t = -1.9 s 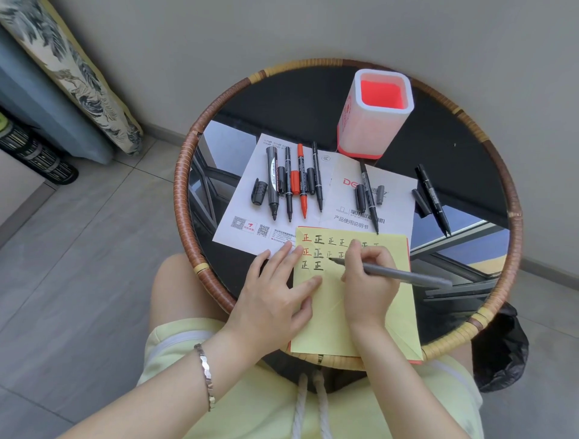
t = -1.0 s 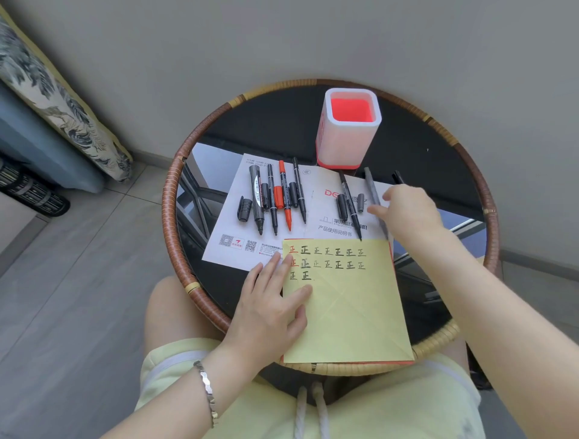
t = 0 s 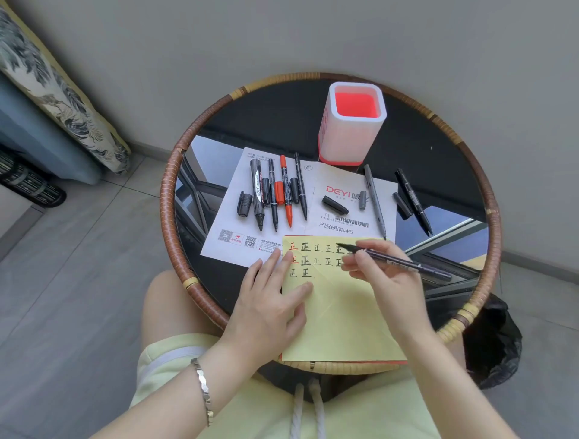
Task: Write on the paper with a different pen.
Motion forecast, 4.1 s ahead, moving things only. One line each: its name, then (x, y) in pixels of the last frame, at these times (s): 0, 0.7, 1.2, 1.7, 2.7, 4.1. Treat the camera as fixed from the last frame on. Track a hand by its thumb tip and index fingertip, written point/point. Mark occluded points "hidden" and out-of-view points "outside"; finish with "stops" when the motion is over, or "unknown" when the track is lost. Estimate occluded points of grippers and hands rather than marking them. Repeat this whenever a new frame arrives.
slim black marker: (394, 261) (364, 279) (361, 278) (364, 279) (364, 278) (356, 192)
right hand: (353, 252)/(352, 247) (334, 254)/(336, 280) (334, 253)/(334, 278) (335, 257)/(339, 282) (334, 257)/(334, 281) (349, 199)/(362, 191)

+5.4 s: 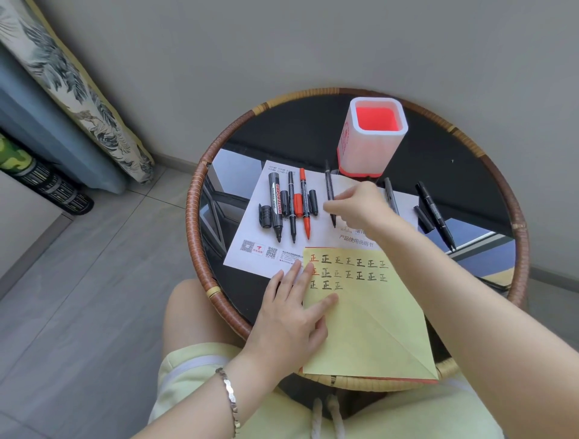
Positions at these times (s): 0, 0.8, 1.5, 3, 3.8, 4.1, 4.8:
slim black marker: (330, 194) (398, 285) (397, 291) (399, 293) (436, 252) (368, 200) (355, 204)
right hand: (327, 205)/(334, 210) (363, 256)/(368, 289) (366, 267)/(367, 293) (364, 270)/(374, 298) (390, 232)/(393, 235) (351, 205)/(367, 223) (301, 218)/(316, 223)

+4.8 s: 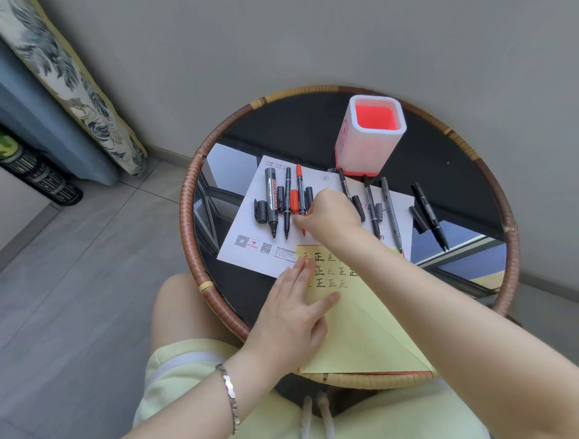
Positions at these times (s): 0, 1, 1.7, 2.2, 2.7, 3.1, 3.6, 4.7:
slim red marker: (301, 199) (420, 285) (406, 292) (410, 292) (412, 293) (410, 291) (424, 294) (317, 200)
right hand: (297, 214)/(311, 220) (374, 257)/(378, 284) (367, 266)/(376, 292) (370, 270)/(380, 294) (372, 269)/(377, 291) (370, 271)/(382, 293) (383, 266)/(389, 288) (292, 204)/(308, 208)

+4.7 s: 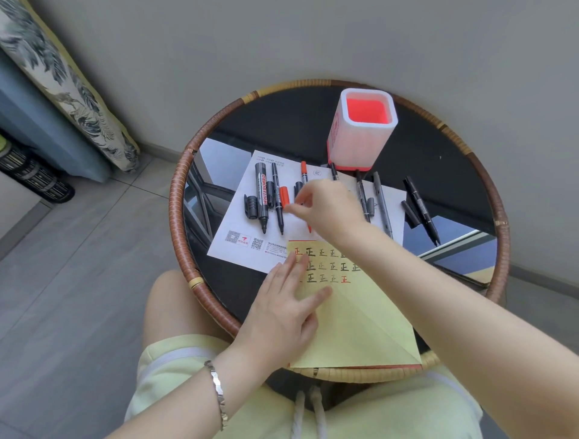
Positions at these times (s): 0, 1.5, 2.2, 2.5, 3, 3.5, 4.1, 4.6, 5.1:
slim black marker: (278, 199) (411, 287) (406, 287) (408, 288) (412, 288) (413, 289) (424, 291) (402, 211) (286, 199)
left hand: (309, 309)/(325, 293) (310, 310)/(324, 294) (311, 309)/(325, 293) (310, 309)/(324, 293) (311, 309)/(324, 293) (311, 309)/(325, 293) (309, 309)/(322, 293) (285, 287)/(297, 270) (223, 251)/(237, 240)
right hand: (283, 200)/(299, 203) (379, 257)/(379, 288) (372, 258)/(372, 287) (377, 260)/(377, 288) (382, 265)/(378, 290) (376, 267)/(376, 291) (387, 263)/(383, 288) (360, 214)/(358, 213) (277, 202)/(296, 200)

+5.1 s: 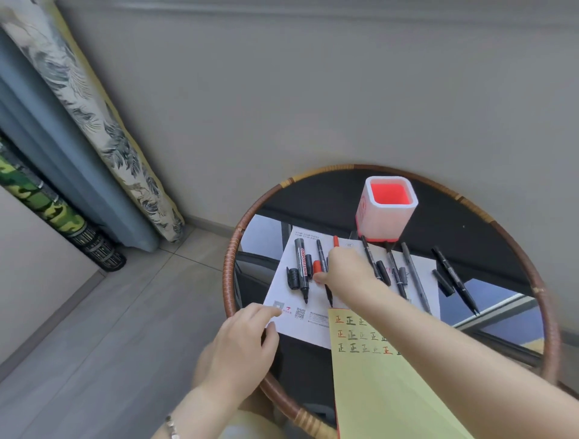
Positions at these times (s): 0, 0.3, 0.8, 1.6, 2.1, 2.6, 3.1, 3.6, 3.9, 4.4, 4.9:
thick silver marker: (302, 270) (299, 266) (317, 260) (496, 364) (466, 356) (461, 356) (464, 356) (467, 357) (467, 356) (466, 357) (486, 353)
left hand: (272, 321)/(283, 310) (270, 314)/(282, 304) (281, 327)/(290, 317) (402, 390)/(402, 362) (400, 383)/(403, 361) stops
right hand: (315, 274)/(334, 273) (302, 274)/(305, 272) (314, 274)/(331, 281) (435, 331)/(447, 340) (427, 332)/(440, 356) (422, 334)/(435, 358) (423, 334)/(437, 358) (426, 333)/(442, 359) (428, 335)/(441, 360) (428, 338)/(441, 360) (436, 325)/(449, 341)

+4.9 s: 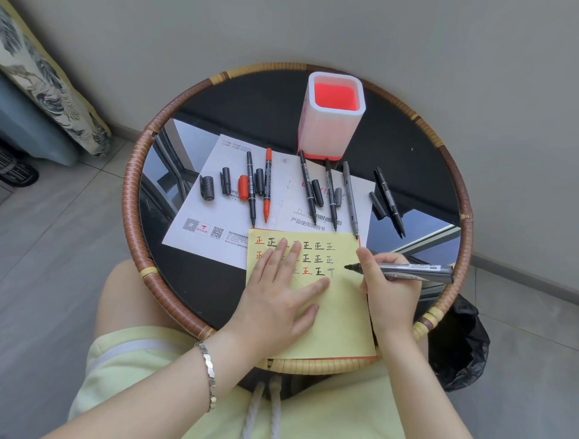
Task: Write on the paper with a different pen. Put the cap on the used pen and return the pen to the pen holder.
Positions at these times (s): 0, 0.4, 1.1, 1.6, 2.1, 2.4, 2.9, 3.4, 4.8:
thick silver marker: (401, 272) (388, 279) (412, 275) (341, 214) (347, 218) (347, 219) (389, 226) (391, 236) (502, 348)
large black marker cap: (207, 187) (207, 187) (207, 187) (205, 185) (209, 192) (205, 199) (284, 212) (319, 234) hidden
left hand: (313, 301)/(321, 281) (314, 301)/(322, 282) (317, 305)/(320, 286) (220, 177)/(194, 157) (219, 186)/(206, 171) (207, 194)/(203, 186) (287, 215)/(294, 208) (335, 243)/(341, 239) (401, 273)/(410, 279)
right hand: (360, 246)/(369, 261) (360, 259)/(364, 282) (379, 249)/(385, 257) (336, 196)/(315, 196) (342, 202)/(330, 210) (342, 201)/(333, 211) (414, 207)/(370, 219) (400, 212)/(380, 237) (502, 342)/(502, 345)

